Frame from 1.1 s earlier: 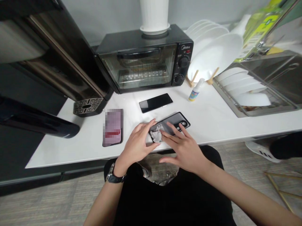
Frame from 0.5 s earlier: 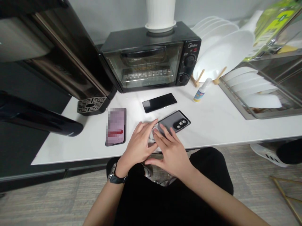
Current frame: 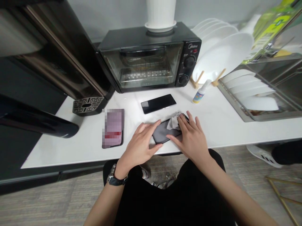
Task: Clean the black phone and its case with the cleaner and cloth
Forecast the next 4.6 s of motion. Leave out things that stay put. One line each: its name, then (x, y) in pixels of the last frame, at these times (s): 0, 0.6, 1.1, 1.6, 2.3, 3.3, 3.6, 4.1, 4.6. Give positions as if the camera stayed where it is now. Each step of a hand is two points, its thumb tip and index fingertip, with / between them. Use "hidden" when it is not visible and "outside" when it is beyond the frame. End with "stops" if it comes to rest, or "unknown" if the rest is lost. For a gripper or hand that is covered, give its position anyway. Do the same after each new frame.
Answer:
small grey cleaning cloth: (174, 122) (175, 125) (154, 135) (174, 119) (180, 122) (154, 134) (173, 129) (153, 135) (175, 120)
left hand: (162, 144)/(163, 121) (162, 144)/(161, 121) (157, 142)/(160, 120) (161, 142)/(163, 120) (162, 144)/(163, 121) (155, 141)/(160, 119) (162, 144)/(162, 121) (156, 142)/(158, 121) (163, 144)/(163, 122)
right hand: (167, 135)/(178, 117) (176, 144)/(179, 126) (142, 163)/(152, 134) (162, 140)/(174, 119) (172, 137)/(180, 119) (137, 160)/(151, 131) (176, 148)/(178, 129) (140, 161)/(151, 133) (164, 138)/(175, 119)

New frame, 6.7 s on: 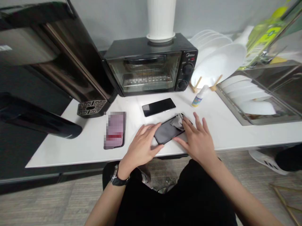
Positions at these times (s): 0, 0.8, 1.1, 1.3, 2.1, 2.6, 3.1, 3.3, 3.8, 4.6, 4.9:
small grey cleaning cloth: (177, 121) (164, 125) (164, 136) (179, 122) (156, 137) (170, 122) (181, 124) (162, 124) (180, 120) (164, 122) (161, 133)
right hand: (172, 137)/(180, 120) (153, 151)/(165, 126) (168, 160)/(170, 137) (177, 139)/(183, 120) (149, 162)/(155, 135) (161, 141)/(169, 125) (179, 138)/(182, 124) (153, 147)/(161, 128) (176, 135)/(181, 120) (159, 144)/(164, 127) (161, 157)/(161, 138)

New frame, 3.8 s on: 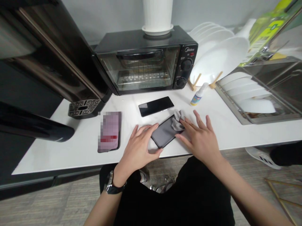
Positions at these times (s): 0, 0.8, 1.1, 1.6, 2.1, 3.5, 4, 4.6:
small grey cleaning cloth: (178, 121) (161, 122) (158, 134) (154, 133) (167, 117) (159, 132) (156, 135) (164, 133)
right hand: (174, 136)/(178, 120) (156, 146)/(161, 128) (159, 160)/(159, 140) (145, 158)/(149, 137) (160, 139)/(164, 123) (162, 145)/(162, 127) (158, 157)/(155, 137) (169, 147)/(168, 132)

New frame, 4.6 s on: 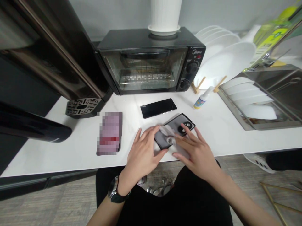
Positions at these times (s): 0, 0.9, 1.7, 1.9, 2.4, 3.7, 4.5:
small grey cleaning cloth: (168, 136) (179, 118) (158, 136) (164, 126) (159, 135) (159, 138) (182, 114)
right hand: (172, 151)/(171, 135) (168, 139)/(172, 124) (160, 155)/(159, 135) (159, 149)/(163, 128) (161, 158)/(159, 139) (168, 154)/(165, 138) (171, 134)/(175, 122)

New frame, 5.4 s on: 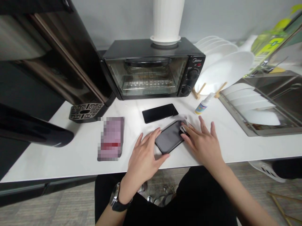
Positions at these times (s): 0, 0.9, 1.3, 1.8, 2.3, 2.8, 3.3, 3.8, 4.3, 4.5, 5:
small grey cleaning cloth: (184, 126) (173, 127) (176, 127) (160, 140) (162, 147) (181, 127) (170, 130) (195, 122) (169, 140) (180, 128) (153, 149)
left hand: (167, 154)/(161, 130) (166, 154)/(161, 130) (165, 153)/(162, 131) (164, 153)/(161, 130) (166, 153)/(161, 131) (167, 154)/(163, 133) (164, 152)/(159, 131) (163, 145)/(162, 140) (159, 146)/(162, 146) (161, 144)/(161, 141) (154, 148)/(158, 150)
right hand: (176, 143)/(176, 131) (172, 141)/(170, 130) (172, 141)/(169, 131) (164, 156)/(161, 138) (168, 163)/(167, 143) (170, 146)/(174, 129) (179, 134)/(175, 129) (205, 130)/(196, 120) (166, 149)/(167, 134) (183, 127)/(181, 127) (153, 153)/(151, 140)

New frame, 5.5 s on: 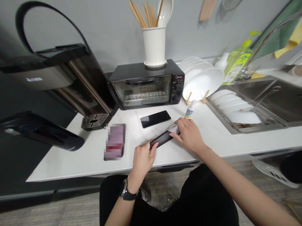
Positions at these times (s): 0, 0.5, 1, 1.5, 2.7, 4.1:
small grey cleaning cloth: (173, 129) (150, 146) (166, 134) (171, 132) (158, 140) (148, 147)
left hand: (156, 144)/(156, 143) (152, 150)/(154, 153) (156, 144)/(157, 142) (156, 145)/(159, 141) (153, 146)/(157, 147) (149, 152)/(153, 150)
right hand: (169, 132)/(173, 126) (144, 161)/(147, 139) (163, 145)/(166, 131) (159, 144)/(170, 127) (144, 155)/(157, 133) (139, 175)/(141, 147)

